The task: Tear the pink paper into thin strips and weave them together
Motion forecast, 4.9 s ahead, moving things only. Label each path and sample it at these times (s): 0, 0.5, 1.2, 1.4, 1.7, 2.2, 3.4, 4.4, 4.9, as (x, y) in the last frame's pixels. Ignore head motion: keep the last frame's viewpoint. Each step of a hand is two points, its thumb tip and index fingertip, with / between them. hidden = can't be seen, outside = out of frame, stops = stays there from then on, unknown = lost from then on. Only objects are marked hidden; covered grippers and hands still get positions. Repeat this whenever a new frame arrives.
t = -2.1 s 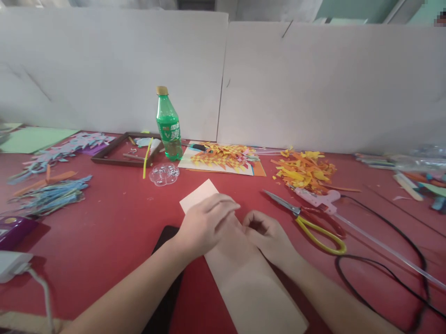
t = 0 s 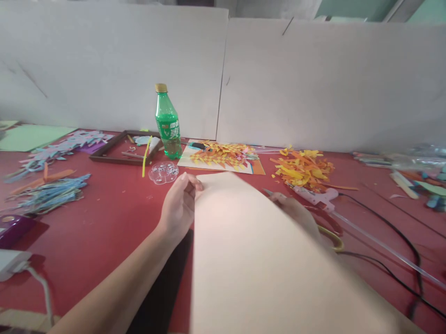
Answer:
pale pink paper sheet: (251, 260) (219, 253) (252, 261) (256, 259) (257, 256) (269, 271) (249, 288) stops
left hand: (187, 174)/(194, 187) (234, 219)/(226, 194) (233, 205)/(241, 214) (229, 202)/(235, 196) (231, 206)/(235, 195) (228, 202)/(228, 209) (240, 224)/(237, 233) (238, 227)/(238, 234) (237, 228)/(238, 234)
right hand: (276, 195)/(276, 201) (266, 194)/(249, 196) (254, 207)/(252, 201) (252, 212)/(252, 204) (249, 217)/(243, 212) unknown

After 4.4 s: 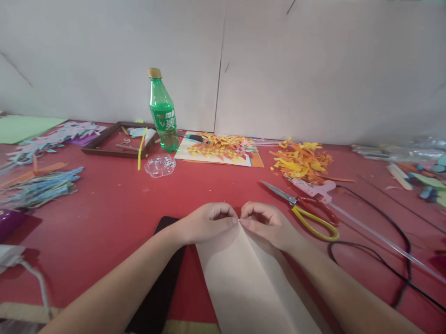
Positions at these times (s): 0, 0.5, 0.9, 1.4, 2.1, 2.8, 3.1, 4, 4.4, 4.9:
pale pink paper sheet: (244, 278) (244, 279) (244, 280) (239, 274) (236, 269) (235, 267) (235, 267) (244, 261) (224, 254) (222, 253)
left hand: (236, 219)/(236, 226) (235, 220)/(236, 226) (235, 219)/(236, 224) (232, 204)/(226, 213) (225, 196)/(221, 205) (224, 195)/(221, 203) (224, 194)/(221, 202) (213, 180)/(212, 184) (219, 189)/(218, 178) (222, 193)/(223, 189)
right hand: (241, 219)/(245, 225) (241, 220)/(245, 225) (242, 218)/(245, 223) (253, 206)/(261, 207) (258, 196)/(260, 198) (257, 199)/(259, 200) (259, 199)/(261, 199) (258, 196)/(257, 195) (261, 192)/(262, 191) (261, 195)/(258, 191)

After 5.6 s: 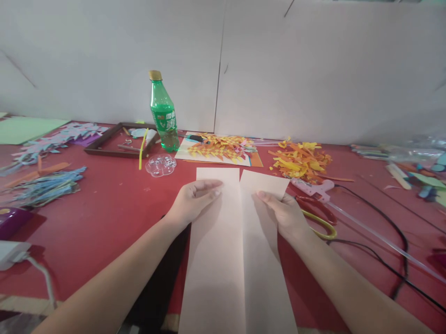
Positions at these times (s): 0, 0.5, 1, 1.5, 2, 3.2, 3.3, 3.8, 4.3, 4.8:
pale pink paper sheet: (218, 249) (218, 249) (216, 250) (216, 249) (216, 248) (220, 248) (219, 248) (216, 244) (224, 242) (224, 240)
pale pink paper strip: (264, 249) (263, 249) (263, 248) (262, 247) (262, 247) (262, 248) (260, 248) (259, 242) (264, 240) (263, 239)

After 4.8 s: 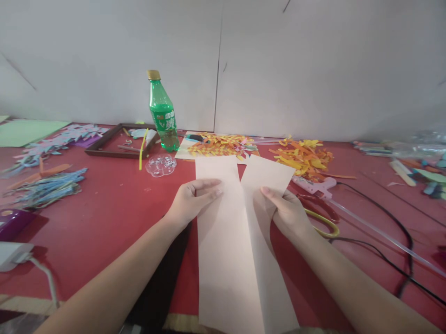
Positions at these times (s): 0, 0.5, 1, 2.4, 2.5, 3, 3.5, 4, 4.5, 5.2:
pale pink paper sheet: (225, 239) (223, 239) (225, 236) (221, 230) (220, 230) (211, 223) (212, 218) (227, 225) (224, 219) (223, 209)
pale pink paper strip: (264, 238) (264, 238) (263, 234) (261, 221) (262, 221) (251, 216) (252, 212) (262, 206) (262, 213) (261, 208)
left hand: (221, 191)/(220, 182) (221, 191)/(219, 182) (220, 189)/(216, 181) (221, 191)/(219, 182) (220, 190)/(218, 182) (215, 186)/(215, 181) (211, 182)/(211, 176) (219, 190)/(221, 182) (217, 187)/(218, 184) (215, 187)/(219, 183)
right hand: (264, 188)/(262, 183) (263, 188)/(261, 184) (265, 187)/(263, 185) (264, 187)/(263, 184) (265, 186)/(263, 184) (260, 192)/(254, 184) (257, 193)/(254, 189) (268, 185)/(266, 183) (265, 187)/(264, 190) (269, 185)/(264, 186)

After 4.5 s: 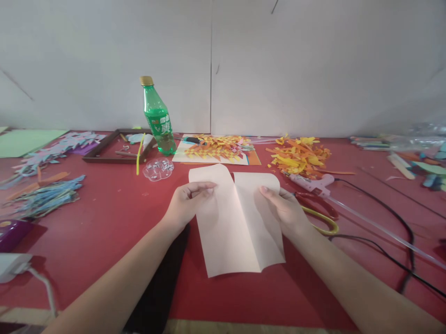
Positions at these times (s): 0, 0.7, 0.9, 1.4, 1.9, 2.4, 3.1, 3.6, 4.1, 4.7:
pale pink paper sheet: (222, 221) (220, 211) (218, 210) (222, 208) (216, 204) (215, 202) (215, 198) (214, 194) stops
pale pink paper strip: (259, 213) (258, 209) (256, 208) (258, 204) (253, 202) (253, 200) (254, 198) (256, 194) (254, 196) (258, 195)
left hand: (213, 189)/(214, 186) (211, 189)/(215, 185) (208, 189)/(213, 184) (212, 190)/(212, 180) (208, 190)/(212, 184) (207, 190)/(209, 180) (205, 189)/(206, 179) (212, 193)/(216, 187) (211, 191)/(214, 184) (216, 194)/(214, 182)
right hand: (262, 187)/(261, 190) (265, 185)/(260, 186) (258, 190)/(257, 190) (262, 186)/(260, 185) (265, 183)/(258, 184) (264, 185)/(261, 185) (266, 183)/(264, 184) (268, 184)/(264, 176) (259, 188)/(257, 186) (262, 186)/(260, 185)

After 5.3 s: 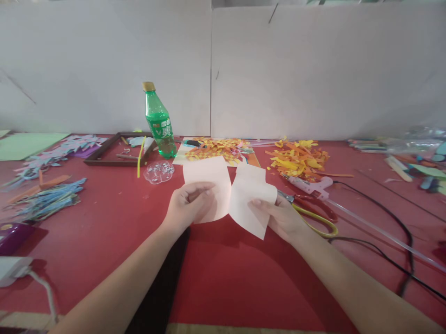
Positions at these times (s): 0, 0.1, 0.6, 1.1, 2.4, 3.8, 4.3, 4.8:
pale pink paper sheet: (210, 187) (212, 187) (216, 192) (217, 192) (272, 271) stops
pale pink paper strip: (251, 198) (252, 196) (257, 193) (257, 192) (270, 188) (263, 206) (278, 214) (285, 218)
left hand: (210, 191)/(212, 187) (212, 192)/(211, 185) (215, 195)/(212, 187) (216, 198)/(213, 186) (226, 214)/(226, 204) (212, 198)/(204, 198) (221, 218)/(227, 205) (219, 208)/(225, 201)
right hand: (255, 198)/(252, 191) (257, 195)/(254, 191) (263, 188)/(260, 188) (264, 187)/(261, 187) (281, 183)/(278, 184) (293, 197)/(285, 196) (231, 236)/(232, 192) (235, 236)/(229, 204)

